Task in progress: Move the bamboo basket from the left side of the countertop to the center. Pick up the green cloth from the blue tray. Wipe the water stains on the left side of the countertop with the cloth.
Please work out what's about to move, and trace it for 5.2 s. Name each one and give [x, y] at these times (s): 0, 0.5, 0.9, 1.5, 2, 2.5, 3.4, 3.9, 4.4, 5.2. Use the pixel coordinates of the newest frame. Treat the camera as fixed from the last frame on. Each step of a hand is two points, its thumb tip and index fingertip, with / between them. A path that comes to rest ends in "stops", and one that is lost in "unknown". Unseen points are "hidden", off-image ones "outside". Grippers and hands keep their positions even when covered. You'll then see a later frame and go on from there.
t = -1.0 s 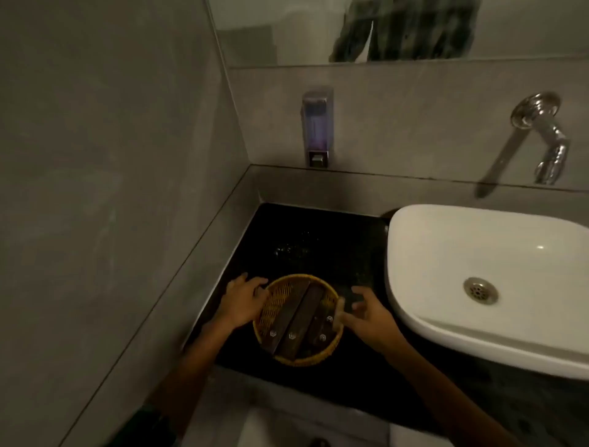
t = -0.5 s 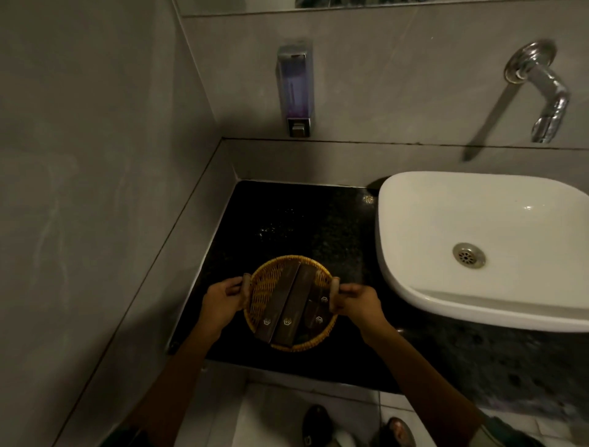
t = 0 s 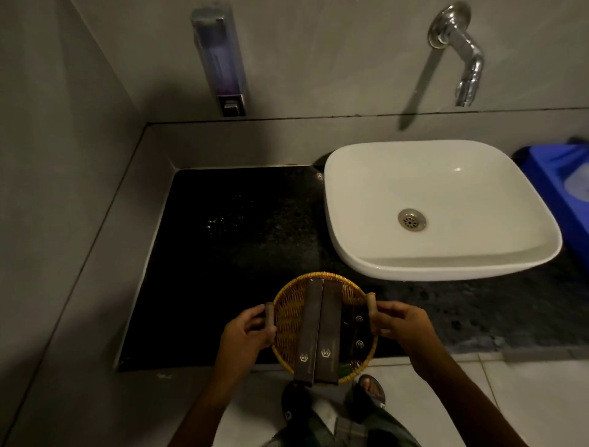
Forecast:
round bamboo basket with brown boxes: [322, 328] [332, 336] stops
folded green cloth: hidden outside outside outside outside [423, 201] [275, 209] [259, 222] [220, 238] [220, 244]
left hand: [269, 332]/[259, 308] [332, 274]/[327, 251] outside outside outside [397, 194]/[372, 166] [202, 282]/[184, 268] [200, 282]/[182, 267] [200, 282]/[180, 270] [191, 281]/[177, 274]
right hand: [370, 315]/[367, 307] [447, 291]/[446, 294] outside outside outside [414, 196]/[416, 177] [263, 224]/[268, 204] [249, 235]/[249, 216] [212, 261]/[202, 241] [208, 268]/[205, 248]

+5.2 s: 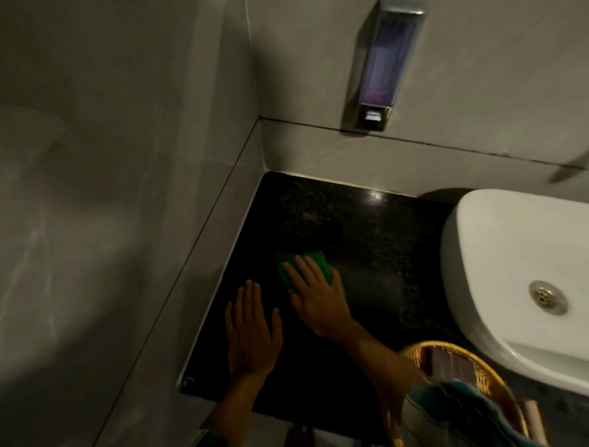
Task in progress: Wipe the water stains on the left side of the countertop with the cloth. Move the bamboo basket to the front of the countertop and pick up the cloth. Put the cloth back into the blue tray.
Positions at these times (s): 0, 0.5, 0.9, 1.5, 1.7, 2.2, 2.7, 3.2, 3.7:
round bamboo basket with brown boxes: [456, 376] [456, 376] [456, 376] [456, 376] outside [382, 383] [370, 348] stops
folded green cloth: [307, 268] [345, 287] [362, 258] [365, 263] [365, 263] [365, 263] [365, 263] [392, 242] outside
left hand: [276, 307]/[256, 290] [323, 285]/[309, 287] [357, 266]/[335, 256] [405, 361]/[376, 324] [424, 413]/[387, 353] [324, 352]/[314, 316] [341, 272]/[328, 253] [397, 232]/[390, 233] outside
right hand: [292, 294]/[289, 268] [360, 285]/[371, 286] [370, 257]/[378, 261] [481, 401]/[486, 395] outside/[541, 430] [426, 384]/[435, 349] [397, 282]/[407, 277] [403, 256]/[405, 253] outside

